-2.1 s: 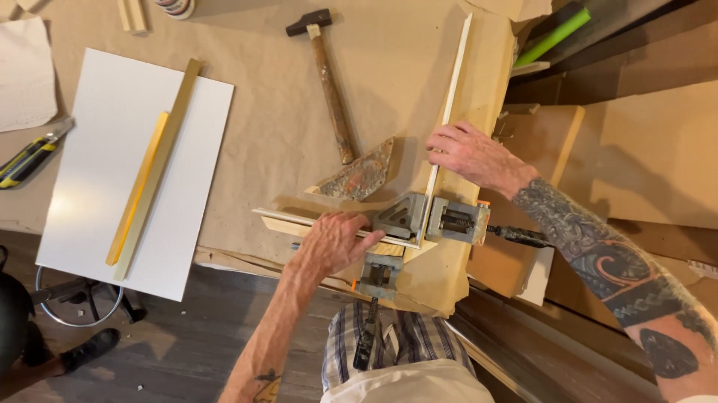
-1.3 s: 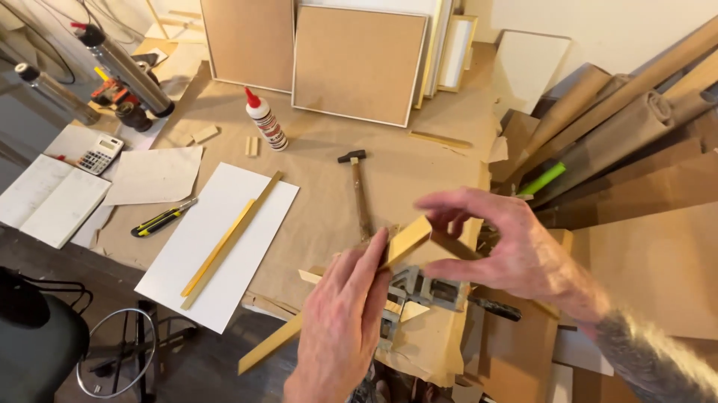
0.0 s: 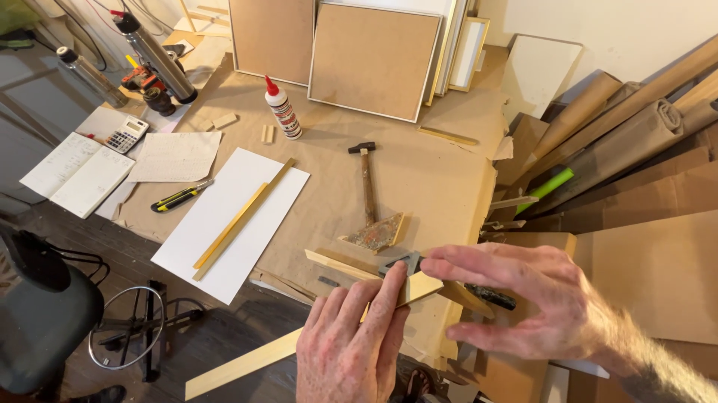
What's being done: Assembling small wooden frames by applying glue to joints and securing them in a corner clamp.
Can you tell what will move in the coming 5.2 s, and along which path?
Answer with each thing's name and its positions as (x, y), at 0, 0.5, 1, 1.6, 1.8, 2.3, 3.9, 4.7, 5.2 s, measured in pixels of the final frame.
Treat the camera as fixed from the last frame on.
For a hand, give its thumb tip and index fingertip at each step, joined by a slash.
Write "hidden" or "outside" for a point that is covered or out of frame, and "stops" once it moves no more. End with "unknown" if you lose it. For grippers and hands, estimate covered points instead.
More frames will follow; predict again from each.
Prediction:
L-shaped joined gold frame corner: (424, 284) (394, 270) (299, 233) (283, 234) (293, 228) (292, 221) stops
yellow and black utility knife: (179, 197) (179, 197) (179, 197) (179, 197) (179, 197) (179, 197) (184, 190) (359, 334) (404, 323)
left hand: (402, 302)/(397, 262) (359, 302)/(347, 262) (189, 365)/(174, 348) (245, 318)/(241, 306) (256, 304)/(258, 297) (209, 318)/(224, 308) (193, 198)/(178, 184) (357, 331)/(377, 333) (379, 307)/(385, 288)
right hand: (441, 334)/(448, 249) (547, 337)/(559, 331) (363, 238)/(358, 251) (291, 215)/(281, 236) (293, 211)/(286, 226) (236, 307)/(234, 286) (314, 303)/(303, 308) (364, 313)/(378, 298) (400, 298)/(404, 289)

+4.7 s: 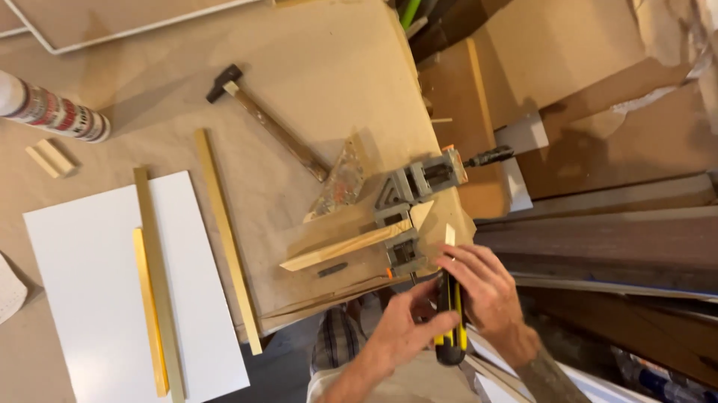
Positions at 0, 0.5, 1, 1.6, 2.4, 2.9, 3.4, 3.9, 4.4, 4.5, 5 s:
yellow and black utility knife: (451, 308) (459, 251) (464, 249) (466, 254) (450, 263) (463, 249) (502, 246) (396, 279) (58, 348) (34, 389) (15, 392)
left hand: (455, 311)/(451, 285) (400, 246)/(393, 226) (401, 246)/(392, 228) (400, 244)/(393, 228) (399, 245)/(391, 228) (398, 245)/(390, 228) (442, 273)/(431, 254) (252, 370)/(267, 370) outside outside outside
right hand: (440, 286)/(434, 257) (430, 228)/(429, 218) (430, 246)/(421, 228) (437, 262)/(431, 234) (429, 248)/(415, 233) (437, 242)/(428, 232) (475, 250)/(472, 242) (366, 307)/(365, 296) outside/(19, 371) outside outside

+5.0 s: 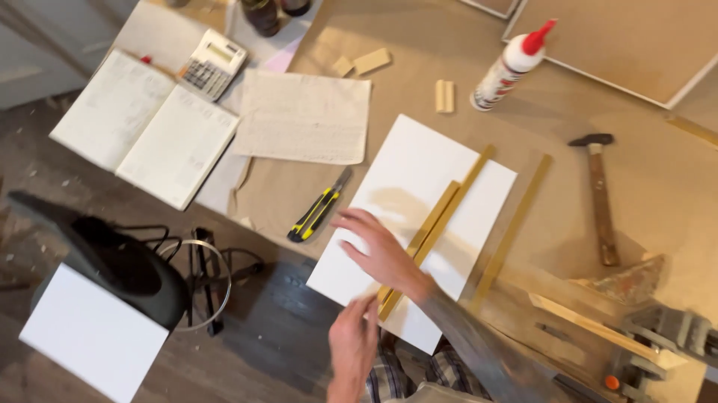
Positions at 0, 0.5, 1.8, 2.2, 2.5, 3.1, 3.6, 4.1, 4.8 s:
short gold and white frame strip: (429, 224) (420, 215) (416, 256) (360, 276) (361, 293) (293, 332) (297, 295) (401, 324) (429, 350)
long gold and white frame strip: (440, 227) (440, 227) (440, 227) (440, 227) (440, 227) (426, 227) (497, 192) (486, 295) (498, 301)
left hand: (375, 306)/(381, 297) (411, 240)/(408, 228) (381, 317)/(375, 268) (349, 300)/(321, 268) (356, 279)/(344, 254) (292, 320)/(283, 291) (301, 297)/(296, 269) (431, 326)/(433, 274) (470, 367)/(471, 319)
right hand: (347, 238)/(334, 224) (489, 327)/(477, 321) (402, 289)/(377, 286) (384, 316)/(382, 292) (382, 314)/(381, 290) (428, 208)/(455, 212) (501, 193)/(505, 176) (493, 336)/(480, 344) (593, 325)/(609, 301)

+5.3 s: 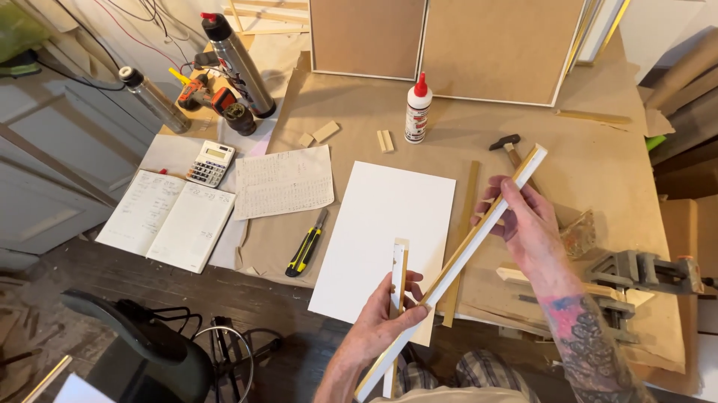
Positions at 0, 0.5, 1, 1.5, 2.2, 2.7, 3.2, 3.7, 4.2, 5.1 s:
short gold and white frame strip: (396, 308) (393, 296) (393, 284) (360, 282) (412, 229) (491, 247) (548, 290) (525, 316) (494, 343) (460, 366)
long gold and white frame strip: (451, 271) (447, 271) (430, 264) (384, 299) (423, 270) (601, 254) outside outside outside outside
left hand: (425, 307)/(422, 281) (436, 302)/(425, 281) (421, 290)/(415, 278) (409, 292)/(416, 289) (410, 217)/(367, 202) (496, 260)/(468, 213) (544, 295)/(532, 254) (525, 320)/(520, 279) (493, 331)/(494, 306) (462, 353)/(459, 325)
right hand: (504, 182)/(487, 183) (467, 189)/(451, 189) (438, 255)/(419, 230) (435, 309)/(432, 301) (449, 294)/(437, 305) (518, 250)/(511, 222) (567, 251)/(562, 239) (547, 279)/(544, 261) (511, 304)/(516, 284) (486, 336)/(497, 298)

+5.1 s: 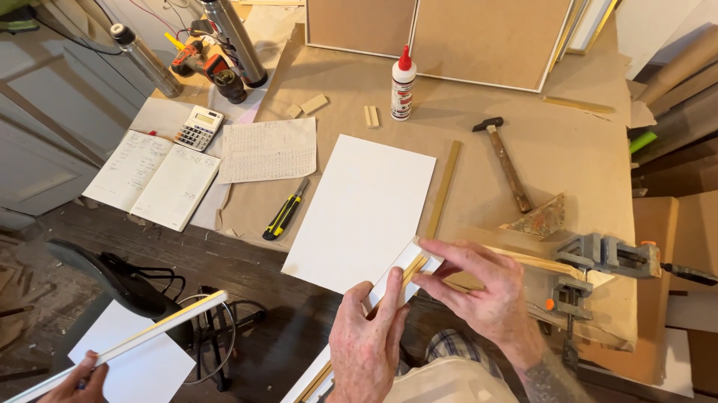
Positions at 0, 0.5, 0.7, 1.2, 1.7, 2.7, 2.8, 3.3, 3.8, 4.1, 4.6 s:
short gold and white frame strip: (390, 308) (386, 280) (383, 272) (376, 275) (386, 260) (400, 315) (402, 309) (408, 310) (414, 310) (414, 313) (418, 314)
long gold and white frame strip: (348, 327) (364, 289) (367, 270) (364, 275) (362, 275) (350, 357) (349, 356) (349, 354) (352, 356) stops
white glue bottle with red nozzle: (403, 86) (403, 86) (403, 86) (396, 86) (543, 80) (462, 125) (457, 127) (457, 128) (461, 129) (457, 126) (448, 118)
left hand: (401, 303)/(396, 273) (392, 292)/(381, 261) (374, 295)/(365, 261) (377, 286)/(366, 260) (380, 284)/(368, 250) (398, 327)/(390, 294) (398, 325)/(391, 294) (403, 324)/(396, 293) (409, 324)/(402, 294) (409, 327)/(403, 293) (412, 330)/(407, 297)
right hand: (414, 280)/(425, 243) (470, 222)/(470, 236) (459, 162)/(426, 180) (412, 79)/(390, 85) (478, 137)/(478, 111) (484, 120)/(441, 113) (468, 121)/(432, 116) (469, 122)/(430, 119) (468, 124)/(433, 121) (466, 120)/(428, 120) (458, 111)/(423, 114)

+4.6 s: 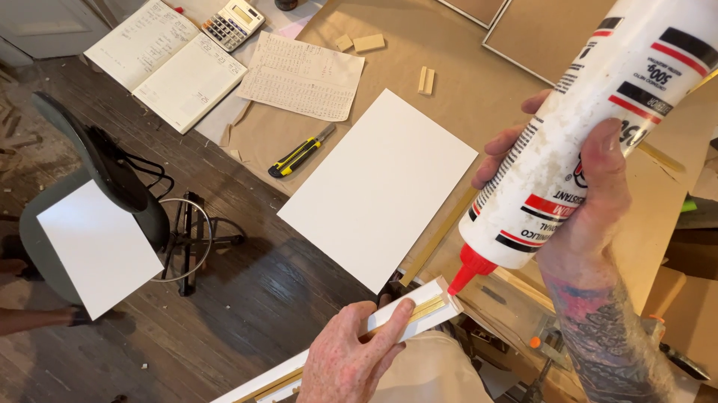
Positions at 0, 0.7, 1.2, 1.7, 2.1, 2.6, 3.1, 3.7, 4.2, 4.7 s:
short gold and white frame strip: (408, 326) (423, 301) (411, 296) (400, 290) (390, 286) outside outside outside outside outside
long gold and white frame strip: (328, 346) (355, 310) (350, 304) (345, 297) (341, 292) (321, 402) outside outside outside outside
white glue bottle with red nozzle: (578, 137) (585, 65) (468, 68) (466, 34) (458, 53) stops
left hand: (395, 337)/(405, 306) (402, 314)/(415, 283) unknown
right hand: (604, 134)/(529, 112) (603, 60)/(535, 53) (468, 89)/(469, 58) (463, 64)/(443, 64) (464, 212)/(429, 203) (504, 391)/(458, 388) outside outside outside outside

